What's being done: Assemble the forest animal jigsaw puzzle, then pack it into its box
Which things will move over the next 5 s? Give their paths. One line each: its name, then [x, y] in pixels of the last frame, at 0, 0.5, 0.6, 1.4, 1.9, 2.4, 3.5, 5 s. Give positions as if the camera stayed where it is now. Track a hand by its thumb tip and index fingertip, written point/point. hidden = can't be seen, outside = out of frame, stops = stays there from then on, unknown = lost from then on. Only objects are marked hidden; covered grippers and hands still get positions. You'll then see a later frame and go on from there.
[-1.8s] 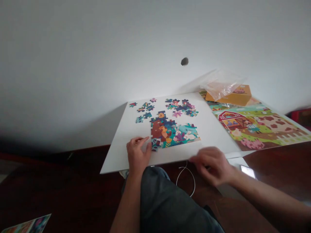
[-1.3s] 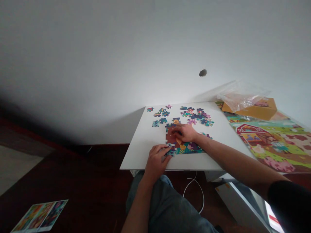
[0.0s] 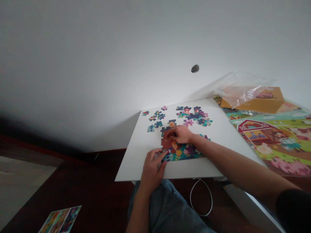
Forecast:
light blue leaf puzzle piece: [166, 157] [164, 156] [164, 156] [162, 153] stops
left hand: [165, 161]/[168, 151] [163, 161]/[172, 154] [163, 162]/[172, 154] [175, 173]/[171, 154] [142, 126]/[144, 127] [154, 119]/[153, 117] [165, 122]/[166, 117] [174, 134]/[174, 123]
right hand: [172, 137]/[167, 136] [172, 137]/[167, 135] [172, 137]/[167, 136] [167, 139]/[164, 129] [194, 118]/[189, 113] [189, 119]/[189, 117] [189, 121]/[190, 121] [208, 109]/[207, 106]

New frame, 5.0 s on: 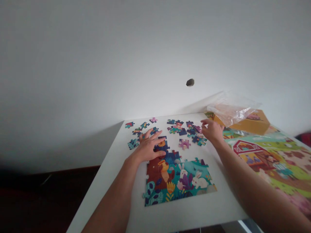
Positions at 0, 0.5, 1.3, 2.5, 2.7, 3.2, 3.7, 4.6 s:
teal leaf corner puzzle piece: [133, 144] [133, 144] [133, 144] [135, 142] [142, 139] [148, 141] [150, 155] [140, 204]
purple puzzle piece: [197, 129] [199, 129] [181, 137] [187, 132] stops
left hand: [165, 154]/[166, 140] [164, 157]/[167, 142] [163, 158]/[167, 143] [138, 145]/[133, 139] [141, 137]/[138, 136] [148, 138]/[148, 135] [153, 149]/[155, 148] [144, 205]/[151, 193]
right hand: [203, 126]/[200, 122] [200, 128]/[200, 125] [183, 138]/[182, 132] [183, 134]/[183, 130] [173, 165]/[164, 148] [178, 171]/[166, 158] [179, 168]/[169, 155] [178, 167]/[168, 155]

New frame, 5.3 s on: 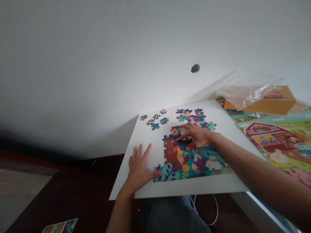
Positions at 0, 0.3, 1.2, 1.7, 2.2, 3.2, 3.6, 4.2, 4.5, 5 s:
red and teal edge puzzle piece: [144, 118] [144, 118] [144, 118] [144, 118] [144, 118] [146, 122] [148, 123] [147, 121] [159, 124] [160, 154]
left hand: [160, 170]/[150, 146] [148, 133]/[143, 125] [160, 129]/[160, 124] [168, 127]/[170, 119] [178, 141]/[180, 129] [146, 122]/[143, 119] [147, 124]/[146, 118] [150, 122]/[146, 119] [157, 123]/[156, 121] [163, 154]/[160, 151]
right hand: [188, 150]/[178, 141] [188, 149]/[178, 141] [192, 121]/[193, 115] [186, 128]/[184, 116] [192, 121]/[191, 115] [196, 117]/[196, 114] [190, 120]/[188, 116] [179, 140]/[175, 133] [181, 150]/[173, 141] [183, 151]/[175, 141]

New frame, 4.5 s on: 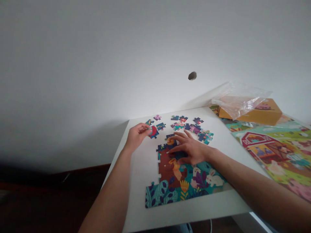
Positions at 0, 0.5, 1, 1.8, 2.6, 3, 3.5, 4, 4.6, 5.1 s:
red and teal edge puzzle piece: [153, 132] [155, 170] [153, 173] [155, 174] [152, 177] stops
navy puzzle piece with red patch: [198, 121] [198, 121] [198, 121] [198, 121] [198, 121] [198, 121] [198, 121] [198, 121] [199, 124] [204, 124]
left hand: [151, 131]/[149, 129] [157, 169]/[154, 165] [153, 172]/[150, 164] [155, 175]/[148, 169] [151, 178]/[149, 169] [153, 179]/[146, 173] [155, 171]/[143, 171] [166, 155]/[167, 147] [170, 158]/[173, 146] [169, 150]/[172, 145]
right hand: [178, 163]/[169, 152] [180, 164]/[171, 152] [180, 164]/[170, 151] [180, 163]/[170, 151] [180, 163]/[170, 152] [180, 163]/[170, 151] [180, 163]/[170, 152] [194, 124]/[192, 121] [204, 127]/[196, 122] [203, 122]/[204, 113]

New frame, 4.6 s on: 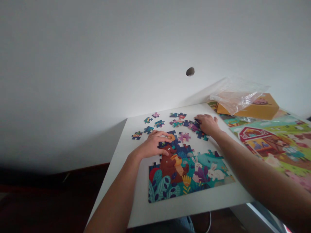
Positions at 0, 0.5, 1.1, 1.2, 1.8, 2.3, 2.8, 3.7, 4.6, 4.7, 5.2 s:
navy puzzle piece with red patch: [198, 120] [203, 119] [172, 136] [172, 136] [162, 139] [161, 137] [160, 136] [160, 135] [160, 137] [158, 138] [153, 144]
red animal puzzle piece: [182, 116] [182, 116] [182, 116] [182, 116] [182, 116] [181, 115] [182, 114] [153, 158] stops
left hand: [169, 154]/[173, 143] [169, 147]/[172, 141] [172, 139]/[173, 136] [171, 140]/[172, 139] [163, 134]/[164, 134] [163, 134]/[164, 135] [162, 134]/[163, 135] [161, 133]/[162, 133] [160, 134]/[161, 135] [158, 135]/[158, 136] [153, 139]/[151, 142]
right hand: [203, 123]/[195, 118] [202, 119]/[203, 109] [175, 139]/[174, 133] [175, 140]/[173, 133] [180, 134]/[176, 128] [179, 119]/[181, 113] [181, 115]/[183, 109] [154, 155]/[149, 153] [161, 149]/[160, 141] [166, 146]/[162, 140] [163, 146]/[156, 142]

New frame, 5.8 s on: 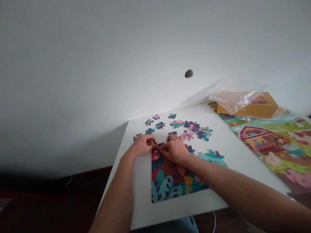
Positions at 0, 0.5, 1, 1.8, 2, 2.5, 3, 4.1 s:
partly assembled forest puzzle: [191, 166] [191, 166] [192, 166] [188, 167] [186, 168] [186, 168] [183, 169] [181, 170]
pink puzzle piece: [188, 135] [188, 135] [188, 135] [188, 135] [188, 135] [188, 135] [184, 132] [179, 126]
navy and orange puzzle piece: [137, 137] [137, 137] [137, 137] [140, 136] [142, 135] [148, 133] hidden hidden
left hand: [157, 146]/[154, 144] [157, 144]/[152, 145] [157, 146]/[152, 146] [147, 135]/[139, 134] [147, 135]/[141, 133] [151, 134]/[148, 131] [166, 147]/[162, 134] [167, 149]/[165, 135]
right hand: [160, 149]/[159, 149] [167, 146]/[168, 148] [183, 146]/[182, 145] [179, 149]/[178, 144] [178, 149]/[181, 145] [181, 134]/[184, 127] [182, 129]/[189, 121] [180, 130]/[179, 128]

